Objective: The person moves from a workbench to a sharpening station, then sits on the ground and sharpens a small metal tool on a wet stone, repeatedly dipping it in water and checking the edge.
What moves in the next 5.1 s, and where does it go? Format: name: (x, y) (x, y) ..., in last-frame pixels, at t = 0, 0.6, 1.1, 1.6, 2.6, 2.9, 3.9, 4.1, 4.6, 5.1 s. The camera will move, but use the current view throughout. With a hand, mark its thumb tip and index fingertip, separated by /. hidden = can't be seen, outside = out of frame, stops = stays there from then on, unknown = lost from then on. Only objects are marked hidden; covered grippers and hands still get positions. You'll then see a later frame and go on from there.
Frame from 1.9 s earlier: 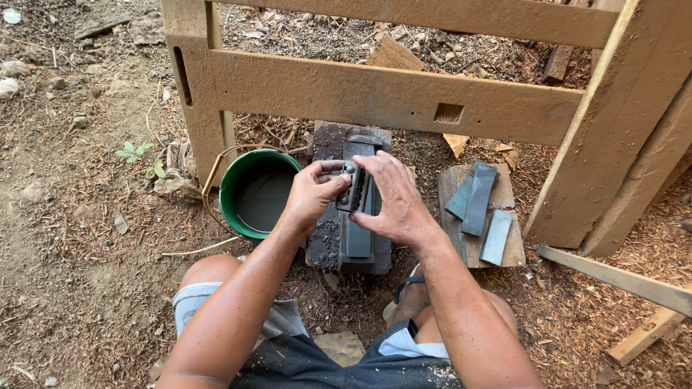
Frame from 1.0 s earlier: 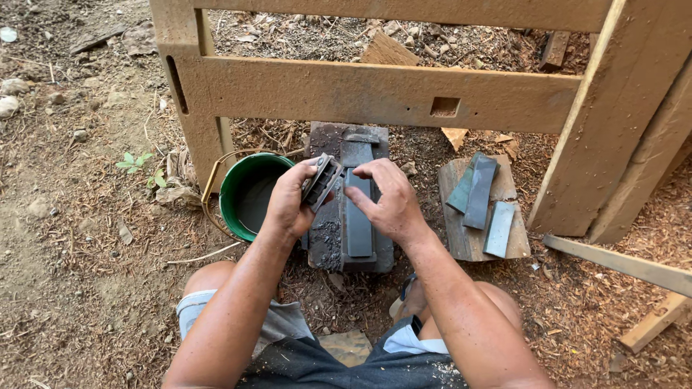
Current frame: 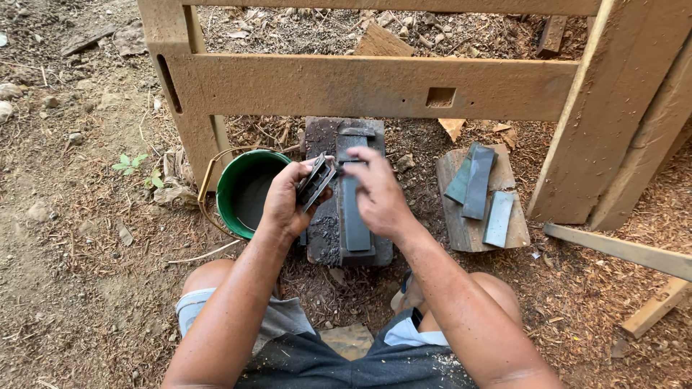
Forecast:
metal blade-sharpening jig: (317, 182) (316, 182) (316, 185) (321, 185) (333, 179) (336, 181) (342, 188) (344, 187) (328, 168) (328, 173)
left hand: (306, 168)/(326, 159) (306, 170)/(327, 160) (306, 170)/(327, 160) (314, 172)/(332, 165) (331, 171)/(326, 152) (334, 175)/(331, 154) (339, 188)/(339, 161) (339, 188)/(338, 164) (314, 162)/(322, 150) (318, 165)/(330, 149)
right hand: (367, 189)/(344, 173) (370, 194)/(346, 185) (353, 184)/(350, 164) (338, 190)/(346, 167) (332, 211)/(337, 149) (337, 210)/(338, 150) (341, 218)/(345, 151) (343, 220)/(344, 154) (355, 198)/(367, 138) (344, 188)/(346, 188)

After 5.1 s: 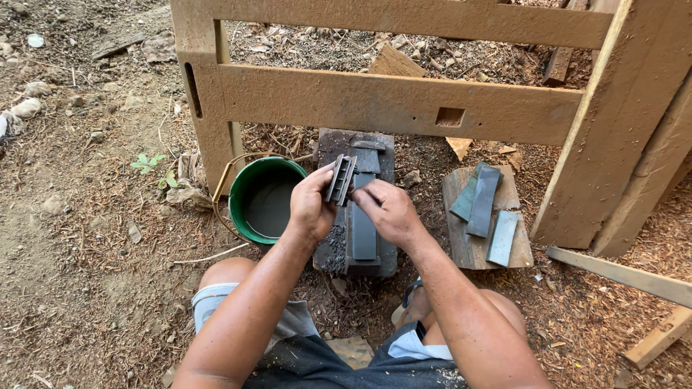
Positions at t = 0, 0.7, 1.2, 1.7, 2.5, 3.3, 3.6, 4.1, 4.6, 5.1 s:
metal blade-sharpening jig: (341, 180) (329, 180) (340, 185) (342, 194) (340, 205) (344, 213) (345, 218) (343, 215) (315, 185) (297, 195)
left hand: (331, 172)/(343, 159) (320, 171)/(334, 154) (331, 178)/(347, 158) (319, 157)/(357, 163) (318, 160)/(360, 179) (335, 177)/(356, 195) (336, 181)/(353, 198) (334, 177)/(351, 193) (321, 182)/(323, 176) (277, 207)/(262, 190)
right hand: (355, 195)/(357, 195) (357, 202)/(351, 186) (350, 198)/(349, 199) (352, 200)/(362, 209) (341, 240)/(338, 177) (339, 243)/(344, 187) (338, 242)/(345, 191) (337, 237)/(342, 192) (354, 223)/(370, 165) (374, 241)/(379, 203)

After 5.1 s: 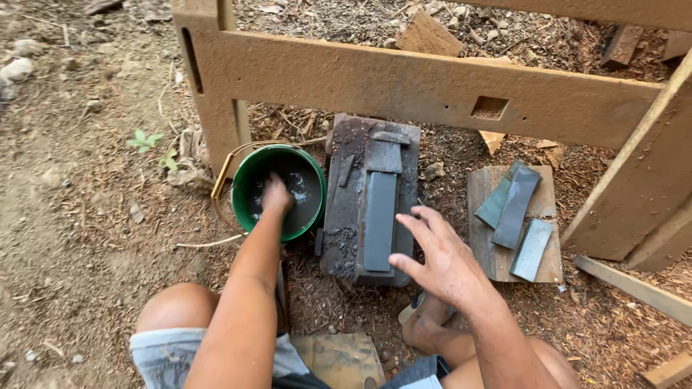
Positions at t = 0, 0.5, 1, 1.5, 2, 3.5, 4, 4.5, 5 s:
metal blade-sharpening jig: (309, 185) (295, 189) (348, 205) (384, 203) (375, 206) (367, 229) (369, 230) (371, 232) (371, 220)
left hand: (287, 192)/(271, 172) (292, 194)/(287, 176) (340, 217)/(347, 198) (372, 209)/(378, 191) (377, 183)/(388, 183) (356, 183)/(384, 207) (358, 187)/(383, 210) (362, 186)/(384, 207) (342, 171)/(386, 195)
right hand: (395, 261)/(403, 217) (405, 246)/(416, 208) (419, 225)/(434, 190) (425, 222)/(443, 188) (396, 257)/(417, 183) (355, 273)/(372, 204) (361, 268)/(373, 207) (362, 266)/(377, 206) (360, 264)/(387, 201)

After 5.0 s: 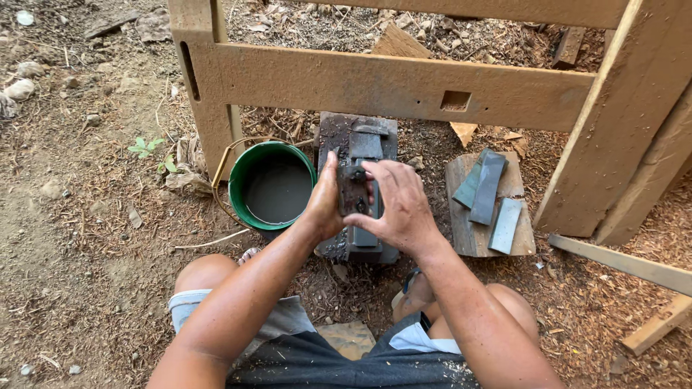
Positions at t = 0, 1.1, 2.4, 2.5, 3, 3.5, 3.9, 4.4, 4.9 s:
metal blade-sharpening jig: (355, 188) (362, 197) (357, 195) (357, 194) (359, 198) (345, 198) (334, 184) (333, 182) (323, 172)
left hand: (328, 152)/(367, 171) (343, 163)/(377, 182) (338, 154)/(368, 170) (338, 156)/(366, 170) (345, 156)/(376, 188) (334, 161)/(354, 180) (325, 161)/(339, 177) (320, 159)/(326, 177) (300, 146)/(323, 162)
right hand: (346, 222)/(366, 164) (360, 181)/(382, 195) (351, 221)/(360, 188) (351, 221)/(359, 187) (373, 205)/(371, 174) (357, 195)/(375, 186) (346, 197)/(364, 192) (345, 190)/(358, 195) (337, 188)/(348, 195)

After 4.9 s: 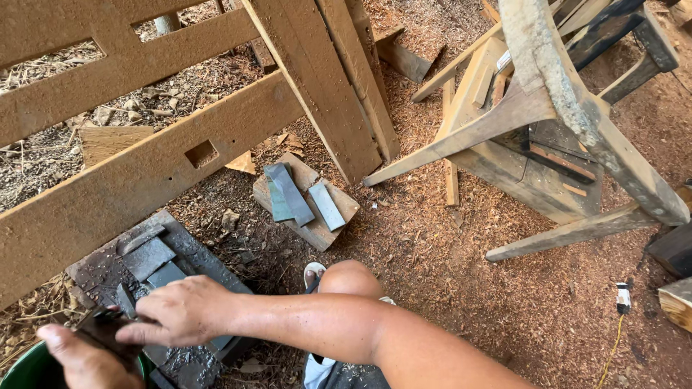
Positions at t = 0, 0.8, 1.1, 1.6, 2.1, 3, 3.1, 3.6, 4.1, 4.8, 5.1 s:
metal blade-sharpening jig: (108, 335) (109, 329) (111, 324) (104, 336) (113, 332) (138, 347) (138, 346) (145, 344) (139, 347) (159, 329) (161, 325)
left hand: (51, 339)/(111, 318) (68, 336)/(95, 325) (56, 326)/(91, 304) (9, 340)/(99, 305) (21, 335)/(118, 296) (112, 307)/(131, 308) (106, 308)/(135, 308) (119, 312)/(150, 307) (98, 323)/(132, 317) (118, 307)/(160, 312) (118, 311)/(155, 307)
right hand: (127, 342)/(159, 327) (131, 330)/(147, 344) (139, 315)/(126, 323) (121, 368)/(109, 331) (130, 374)/(114, 330) (147, 383)/(150, 340) (144, 384)/(150, 338) outside/(165, 346) (136, 383)/(164, 349) (145, 322)/(167, 316) (147, 316)/(173, 312)

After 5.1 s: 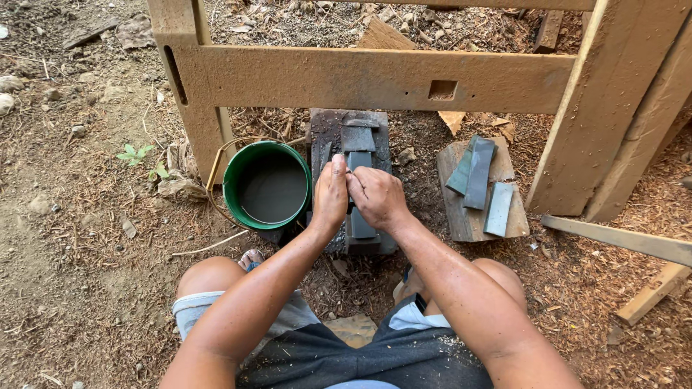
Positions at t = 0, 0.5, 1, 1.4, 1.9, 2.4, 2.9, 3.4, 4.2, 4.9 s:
metal blade-sharpening jig: (348, 189) (341, 187) (359, 176) (361, 168) (360, 175) (302, 151) (265, 199) (273, 181) (366, 215) (367, 223)
left hand: (337, 158)/(348, 175) (327, 152)/(354, 170) (326, 151)/(357, 163) (348, 181)/(345, 155) (354, 187)/(336, 156) (297, 160)/(286, 151) (270, 199)/(258, 195) (274, 186)/(264, 170) (358, 198)/(333, 200) (365, 228)/(361, 207)
right hand: (349, 176)/(360, 187) (355, 166)/(365, 175) (364, 177)/(368, 163) (368, 182)/(380, 155) (369, 191)/(383, 155) (364, 187)/(386, 138) (399, 195)/(405, 158) (401, 191)/(404, 167) (374, 235)/(377, 204) (374, 229)/(372, 212)

